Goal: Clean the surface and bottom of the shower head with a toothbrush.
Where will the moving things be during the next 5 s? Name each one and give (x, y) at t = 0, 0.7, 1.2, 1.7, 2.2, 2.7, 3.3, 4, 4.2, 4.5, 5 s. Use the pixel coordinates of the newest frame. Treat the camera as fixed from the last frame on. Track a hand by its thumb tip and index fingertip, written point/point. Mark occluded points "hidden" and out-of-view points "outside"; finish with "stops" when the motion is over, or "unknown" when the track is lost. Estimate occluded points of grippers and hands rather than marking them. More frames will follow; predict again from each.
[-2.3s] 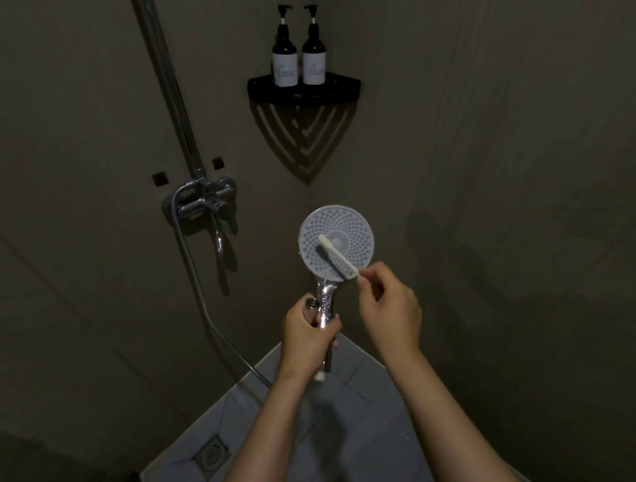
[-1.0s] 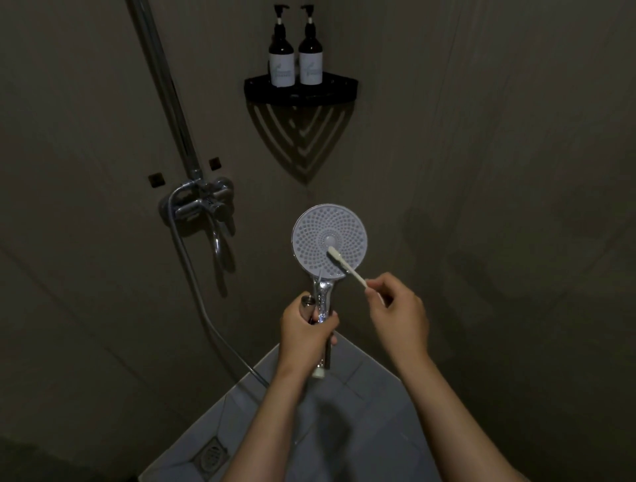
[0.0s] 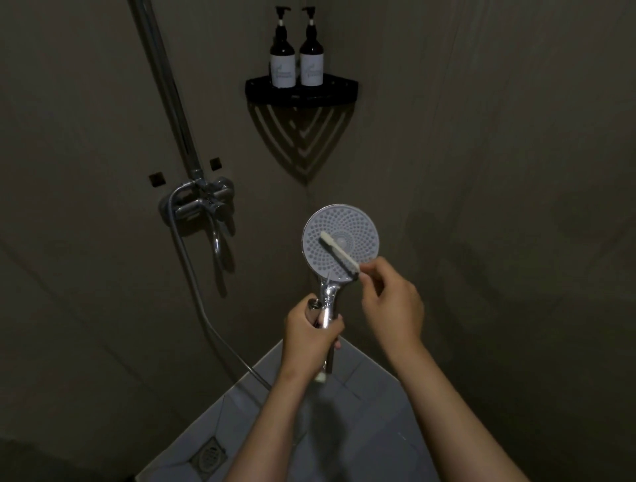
chrome handheld shower head with hose: (337, 260) (293, 245) (281, 271) (281, 272) (275, 270) (273, 272) (278, 277) (270, 283) (267, 287) (264, 292) (258, 312)
white toothbrush with dark bristles: (345, 255) (332, 308) (340, 341) (321, 339) (330, 335) (335, 328) (326, 316) (330, 301) (303, 311) (310, 310) (330, 324)
left hand: (338, 318)/(325, 319) (319, 281)/(307, 275) (303, 308)/(293, 304) (306, 306)/(299, 305) (302, 301)/(296, 302) (302, 303)/(294, 302) (310, 288)/(305, 289) (290, 280)/(288, 282) (282, 277)/(284, 271) (275, 274)/(284, 269) (291, 291)/(292, 297)
right hand: (365, 273)/(363, 271) (349, 308)/(357, 322) (353, 334)/(371, 344) (336, 336)/(353, 343) (347, 334)/(363, 346) (351, 329)/(366, 340) (345, 318)/(358, 331) (346, 307)/(356, 325) (321, 318)/(329, 333) (327, 319)/(338, 334) (344, 328)/(352, 333)

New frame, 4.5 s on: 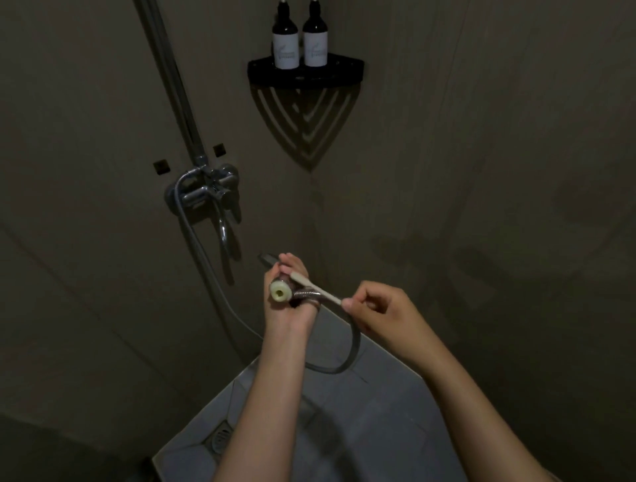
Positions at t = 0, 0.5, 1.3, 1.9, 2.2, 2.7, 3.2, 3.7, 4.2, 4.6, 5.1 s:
chrome handheld shower head with hose: (277, 276) (271, 297) (280, 295) (279, 262) (276, 267) (275, 272) (283, 271) (282, 268) (346, 237) (346, 237) (352, 242)
white toothbrush with dark bristles: (324, 293) (345, 307) (339, 305) (351, 309) (372, 314) (373, 316) (365, 312) (389, 297) (375, 233) (369, 220) (341, 233)
left hand: (288, 258)/(296, 253) (303, 276)/(304, 281) (313, 275)/(311, 280) (320, 268)/(308, 274) (318, 271)/(306, 276) (314, 271)/(307, 274) (324, 276)/(313, 279) (326, 280)/(316, 283) (355, 306)/(352, 303) (351, 309)/(347, 307) (354, 312)/(345, 313)
right hand: (341, 302)/(353, 316) (359, 309)/(367, 315) (356, 306)/(366, 310) (370, 312)/(380, 322) (388, 316)/(400, 325) (391, 320)/(401, 327) (384, 317)/(394, 324) (406, 303)/(416, 312) (390, 257)/(389, 256) (384, 240)/(383, 241) (360, 245)/(360, 246)

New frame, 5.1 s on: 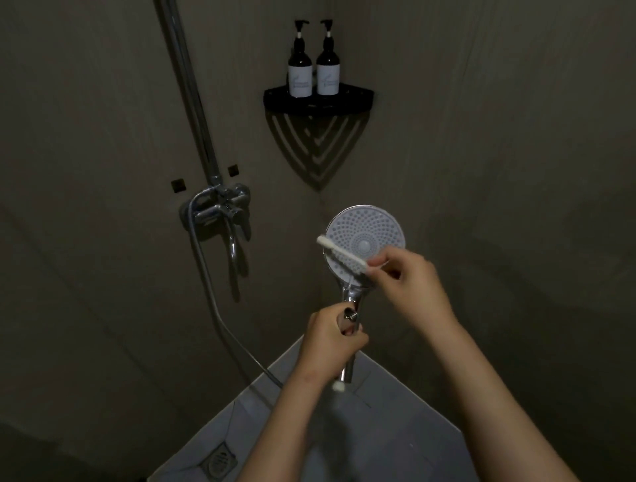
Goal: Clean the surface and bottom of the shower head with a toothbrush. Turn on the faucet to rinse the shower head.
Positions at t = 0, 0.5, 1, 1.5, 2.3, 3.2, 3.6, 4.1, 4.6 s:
chrome handheld shower head with hose: (360, 264) (355, 257) (346, 253) (340, 252) (337, 255) (302, 262) (269, 277) (259, 291) (258, 303)
white toothbrush with dark bristles: (349, 255) (408, 236) (384, 275) (386, 282) (378, 277) (335, 274) (294, 276) (267, 255) (262, 241)
left hand: (360, 334)/(351, 335) (358, 326)/(351, 327) (357, 322)/(356, 317) (352, 319)/(349, 315) (349, 318)/(346, 316) (329, 302)/(309, 291) (289, 314)/(275, 300) (272, 321)/(266, 318) (267, 327)/(260, 318)
right hand: (367, 267)/(367, 269) (419, 258)/(416, 254) (400, 293)/(395, 292) (402, 299)/(401, 300) (393, 289)/(390, 292) (343, 288)/(341, 295) (298, 290)/(291, 292) (265, 267)/(258, 270) (255, 244)/(250, 243)

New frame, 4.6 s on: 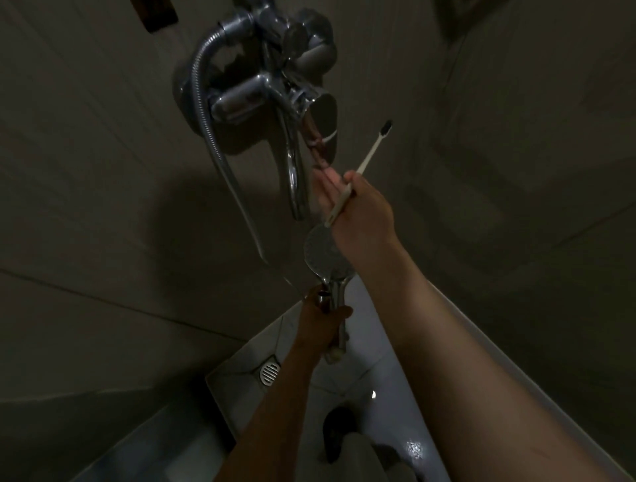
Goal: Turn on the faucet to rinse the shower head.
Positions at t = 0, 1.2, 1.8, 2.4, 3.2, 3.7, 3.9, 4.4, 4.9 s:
chrome handheld shower head with hose: (332, 267) (320, 251) (318, 258) (319, 264) (301, 264) (328, 237) (333, 251) (295, 264) (327, 245)
white toothbrush with dark bristles: (359, 172) (364, 181) (365, 180) (386, 252) (371, 278) (386, 278) (387, 277) (373, 283) (377, 284)
left hand: (348, 312)/(335, 292) (335, 299)/(321, 275) (332, 303)/(314, 279) (329, 314)/(314, 285) (313, 312)/(300, 290) (335, 287)/(324, 259) (339, 304)/(331, 291) (312, 311)/(297, 289) (335, 298)/(320, 270)
right hand: (342, 176)/(335, 176) (357, 178)/(348, 176) (358, 178)/(347, 174) (375, 247)/(363, 239) (361, 277)/(352, 270) (376, 277)/(370, 271) (378, 275)/(369, 268) (361, 283)/(354, 276) (367, 283)/(358, 277)

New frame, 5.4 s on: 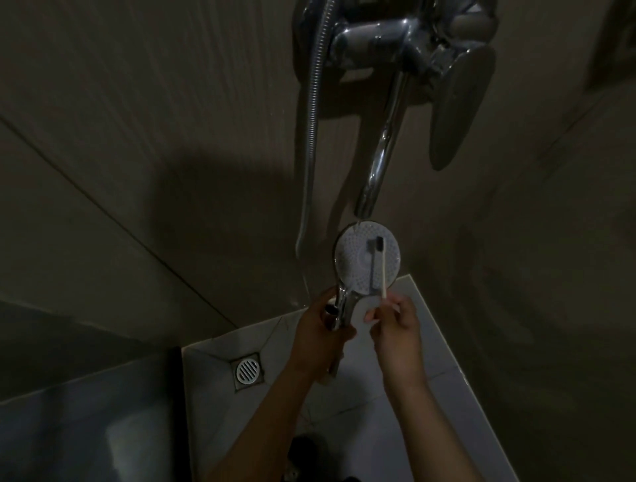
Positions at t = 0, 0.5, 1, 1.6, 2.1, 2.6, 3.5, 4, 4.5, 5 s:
chrome handheld shower head with hose: (361, 273) (359, 261) (351, 263) (352, 260) (355, 258) (347, 248) (346, 252) (340, 253) (346, 259) (344, 269)
white toothbrush with dark bristles: (384, 277) (368, 257) (399, 259) (359, 261) (380, 271) (370, 284) (389, 290) (362, 279) (366, 272) (380, 266)
left hand: (349, 331)/(347, 293) (356, 321)/(351, 281) (343, 320)/(340, 281) (340, 317)/(338, 279) (347, 314)/(345, 276) (341, 305)/(336, 274) (338, 308)/(334, 286) (335, 309)/(329, 292) (336, 315)/(331, 285) (337, 324)/(330, 288)
right hand: (385, 300)/(373, 294) (372, 281)/(367, 269) (403, 283)/(399, 271) (369, 285)/(358, 279) (391, 299)/(381, 293) (380, 306)/(370, 299) (392, 313)/(384, 311) (377, 301)/(367, 299) (371, 293)/(364, 288) (387, 289)/(380, 284)

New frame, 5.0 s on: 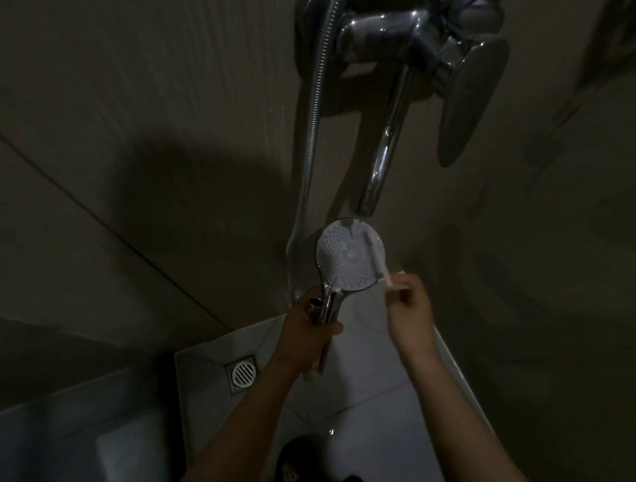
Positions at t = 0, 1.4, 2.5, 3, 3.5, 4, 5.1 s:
chrome handheld shower head with hose: (345, 269) (362, 275) (357, 270) (347, 265) (360, 251) (360, 267) (393, 242)
white toothbrush with dark bristles: (383, 265) (357, 267) (418, 264) (430, 266) (437, 258) (449, 244) (489, 176)
left hand: (339, 326)/(332, 289) (341, 338)/(343, 299) (343, 328)/(337, 301) (341, 325)/(331, 298) (356, 309)/(350, 276) (353, 328)/(344, 304) (390, 313)/(381, 269)
right hand: (390, 288)/(383, 283) (369, 289)/(361, 284) (419, 287)/(408, 290) (427, 286)/(418, 288) (434, 280)/(420, 279) (444, 268)/(428, 265) (470, 182)/(461, 184)

